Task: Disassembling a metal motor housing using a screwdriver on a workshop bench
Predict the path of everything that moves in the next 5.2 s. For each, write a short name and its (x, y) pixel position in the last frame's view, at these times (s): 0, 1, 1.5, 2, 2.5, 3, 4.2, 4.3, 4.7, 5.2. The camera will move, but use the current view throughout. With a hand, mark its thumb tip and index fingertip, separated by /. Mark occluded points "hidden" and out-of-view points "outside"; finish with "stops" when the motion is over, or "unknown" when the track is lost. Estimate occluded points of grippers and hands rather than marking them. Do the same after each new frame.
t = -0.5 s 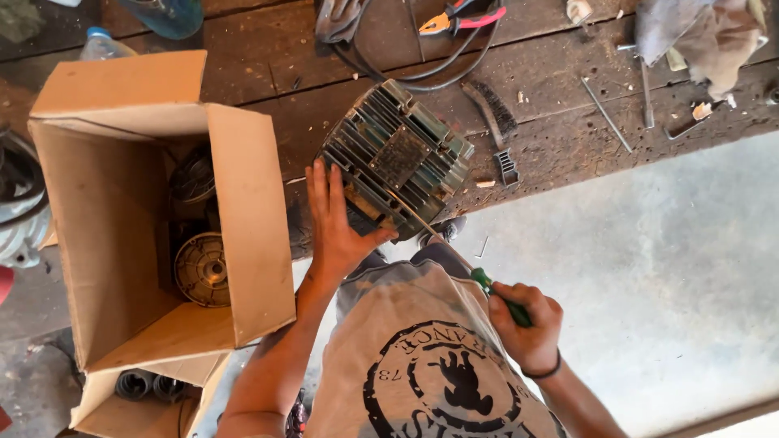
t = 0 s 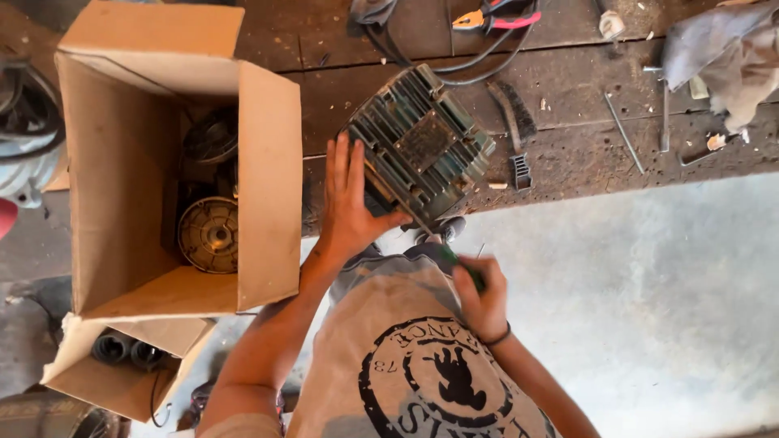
finned metal motor housing: (420, 146) (383, 120) (383, 120) (383, 120) (383, 120) (383, 120) (395, 134) (390, 144) (405, 174) (416, 182)
green-handled screwdriver: (432, 238) (482, 241) (479, 234) (471, 235) (470, 236) (532, 221) (564, 94) stops
left hand: (415, 218)/(359, 141) (475, 280)/(471, 250) (488, 247)/(486, 223) (483, 240)/(475, 222) (483, 240)/(478, 219) (465, 275)/(456, 250) (377, 148)/(362, 163) (378, 193)/(356, 182) (387, 257)/(384, 226) (344, 220)/(351, 199)
right hand: (462, 272)/(467, 265) (519, 281)/(515, 257) (512, 286)/(508, 254) (504, 276)/(492, 255) (502, 277)/(491, 255) (549, 254)/(545, 231) (543, 254)/(536, 246) (535, 249)/(532, 237) (475, 233)/(488, 198) (478, 227)/(486, 197)

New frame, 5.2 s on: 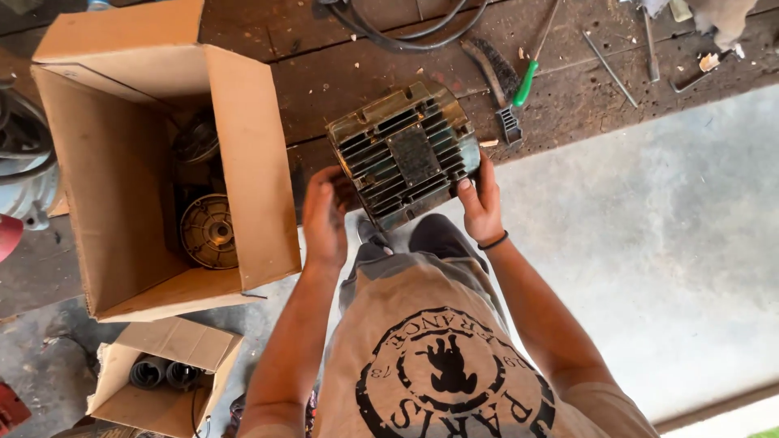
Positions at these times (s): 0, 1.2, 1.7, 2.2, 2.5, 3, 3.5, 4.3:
finned metal motor housing: (405, 155) (405, 139) (430, 118) (412, 74) (403, 56) (401, 44) (443, 40) (455, 55)
left hand: (330, 188)/(337, 170) (465, 193)/(463, 214) (440, 198)/(399, 156) (429, 123)/(384, 55) (390, 38)/outside (342, 0)/outside outside (461, 15)/outside
right hand: (467, 179)/(472, 150) (417, 73)/(438, 79) (492, 183)/(479, 128) (461, 109)/(440, 55) (437, 17)/outside outside outside (516, 40)/(508, 8)

